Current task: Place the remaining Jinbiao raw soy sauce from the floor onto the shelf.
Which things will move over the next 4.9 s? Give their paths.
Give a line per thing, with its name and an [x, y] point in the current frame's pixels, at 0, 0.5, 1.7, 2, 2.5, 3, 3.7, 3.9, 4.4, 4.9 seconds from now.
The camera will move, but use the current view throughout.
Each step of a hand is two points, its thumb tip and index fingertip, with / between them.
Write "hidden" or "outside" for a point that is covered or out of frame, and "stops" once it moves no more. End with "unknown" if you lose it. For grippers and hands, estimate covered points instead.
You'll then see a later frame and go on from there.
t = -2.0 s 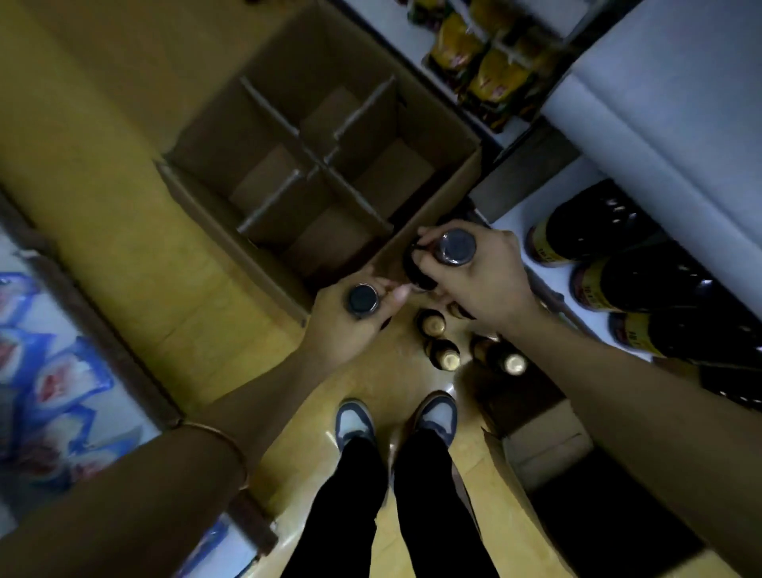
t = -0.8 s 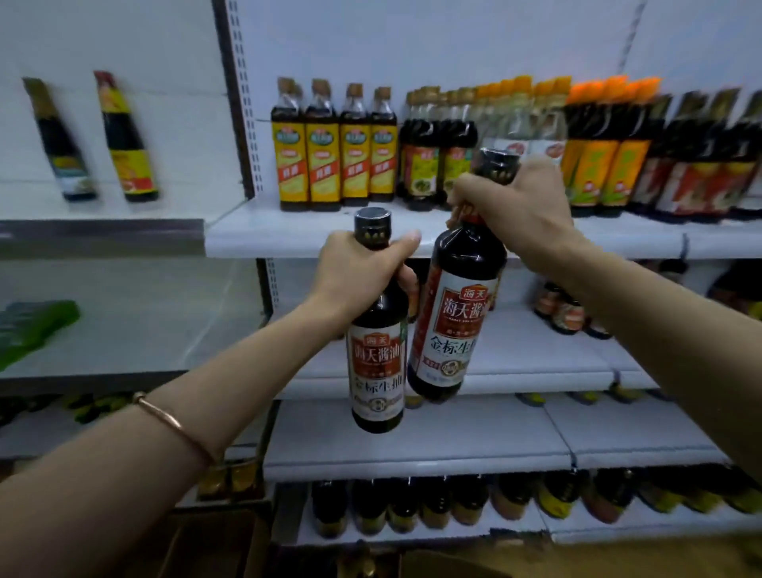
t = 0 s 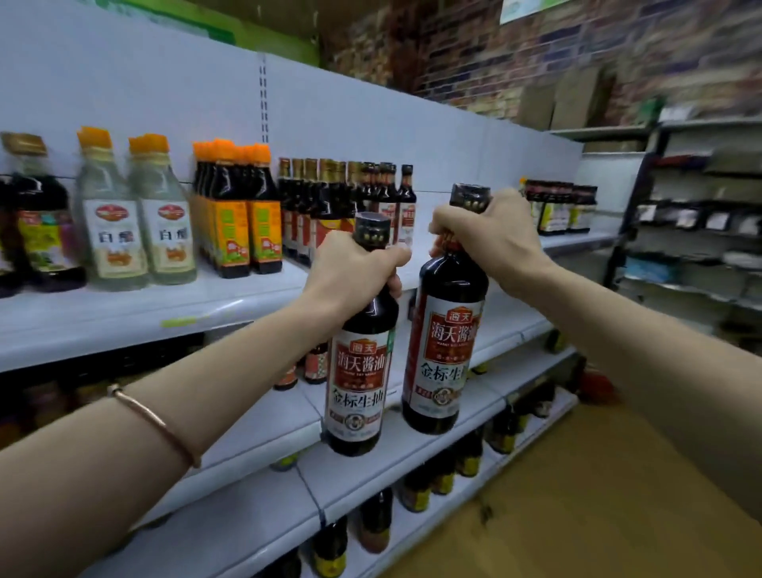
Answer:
dark soy sauce bottle with red and white label: [362, 346] [459, 264] [438, 217] [424, 216] [426, 212] [416, 210] [392, 210] [388, 210] stops
dark soy sauce bottle with red and white label: [446, 322] [504, 257] [457, 212] [436, 219] [425, 216] [417, 215] [401, 213] [397, 213] [390, 211] [390, 211]
left hand: [404, 250]/[401, 278] [486, 209]/[485, 224] [448, 175]/[445, 185] [437, 180]/[422, 185] [431, 196]/[422, 182] [423, 221]/[407, 189] [399, 217]/[383, 203] [394, 217]/[379, 203] [388, 217]/[371, 202] [388, 215]/[371, 203]
right hand: [430, 218]/[439, 241] [501, 193]/[506, 203] [457, 174]/[466, 179] [436, 181]/[438, 187] [427, 179]/[429, 190] [430, 190]/[418, 191] [411, 194]/[405, 189] [406, 210]/[400, 192] [396, 209]/[397, 192] [396, 208]/[398, 190]

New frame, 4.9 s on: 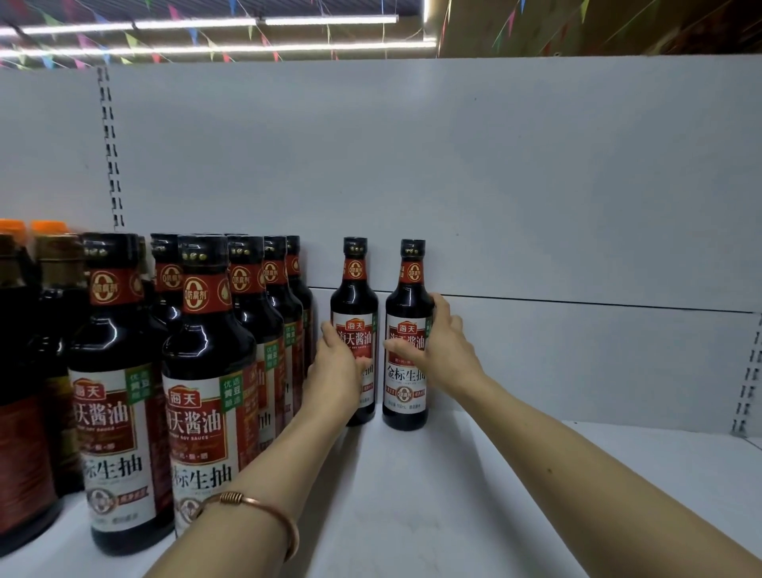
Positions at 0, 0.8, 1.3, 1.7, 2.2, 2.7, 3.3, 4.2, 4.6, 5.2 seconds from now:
left hand: [362, 353]/[328, 319] [329, 536]/[335, 510] unknown
right hand: [383, 339]/[426, 291] [350, 469]/[351, 440] unknown

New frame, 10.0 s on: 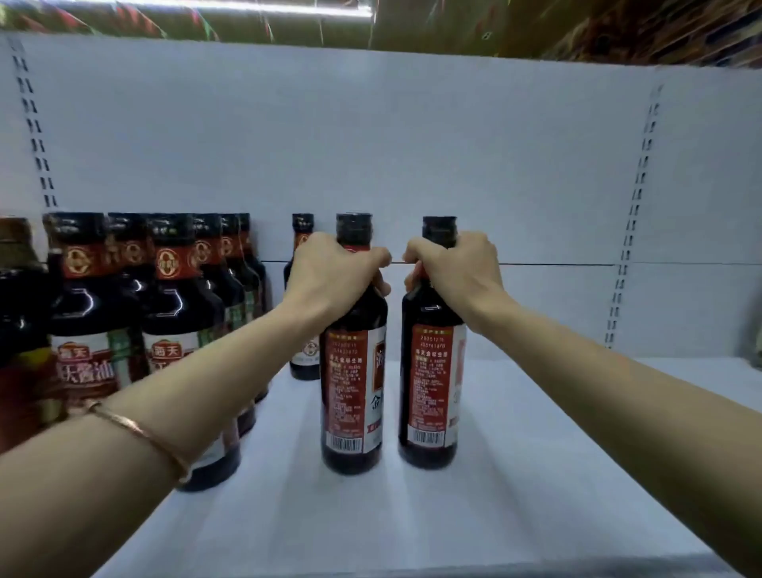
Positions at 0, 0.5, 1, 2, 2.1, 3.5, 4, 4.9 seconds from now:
dark soy sauce bottle with red and white label: [354, 354] [350, 347] [321, 334] [306, 322] [305, 320] [309, 311] [304, 314] [304, 314]
dark soy sauce bottle with red and white label: [433, 352] [421, 337] [386, 327] [369, 322] [367, 320] [365, 312] [377, 324] hidden
left hand: [383, 253]/[386, 276] [400, 320]/[343, 274] [354, 327]/[317, 276] [331, 348]/[285, 309] [328, 347]/[287, 310] [322, 355]/[282, 331] [332, 413]/[326, 384] unknown
right hand: [409, 249]/[411, 270] [394, 265]/[402, 286] [369, 255]/[373, 266] [354, 330]/[371, 267] [349, 328]/[373, 272] [340, 328]/[367, 319] [346, 380]/[356, 339] unknown

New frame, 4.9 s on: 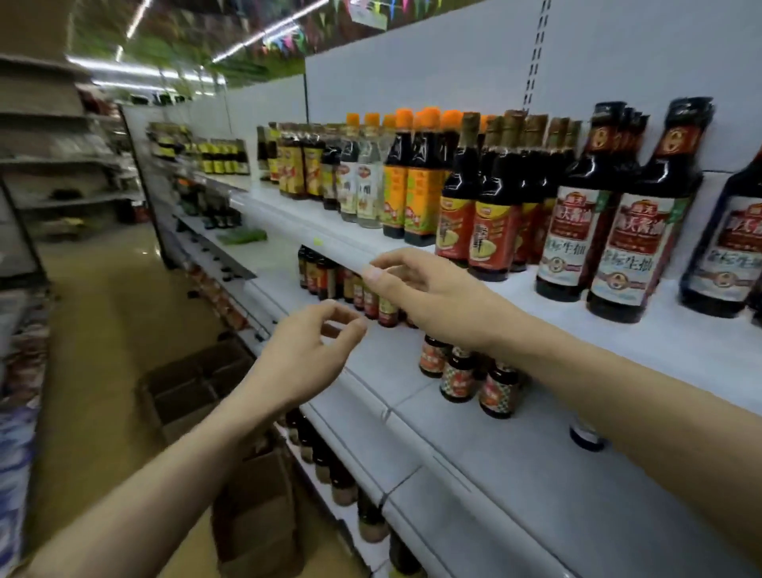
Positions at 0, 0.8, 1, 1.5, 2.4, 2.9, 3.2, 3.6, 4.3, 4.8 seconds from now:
dark soy sauce bottle with red and white label: hidden hidden hidden hidden hidden [243, 390] [243, 390] [252, 410] [251, 415] [235, 370]
dark soy sauce bottle with red and white label: hidden hidden hidden hidden hidden [250, 406] [250, 406] [256, 419] [261, 427] [251, 380]
left hand: [368, 314]/[369, 320] [171, 286]/[174, 292] [164, 281]/[166, 283] [168, 280]/[170, 280] [188, 320]/[196, 318] [225, 370]/[235, 367] [233, 399]/[246, 392] [250, 416]/[260, 403] [257, 423]/[255, 420] [244, 376]/[241, 376]
right hand: [362, 266]/[364, 263] [155, 260]/[172, 266] [158, 256]/[168, 263] [178, 263]/[186, 263] [197, 317]/[209, 319] [234, 362]/[244, 367] [241, 394]/[254, 396] [250, 417]/[268, 417] [255, 425]/[265, 423] [251, 378]/[257, 377]

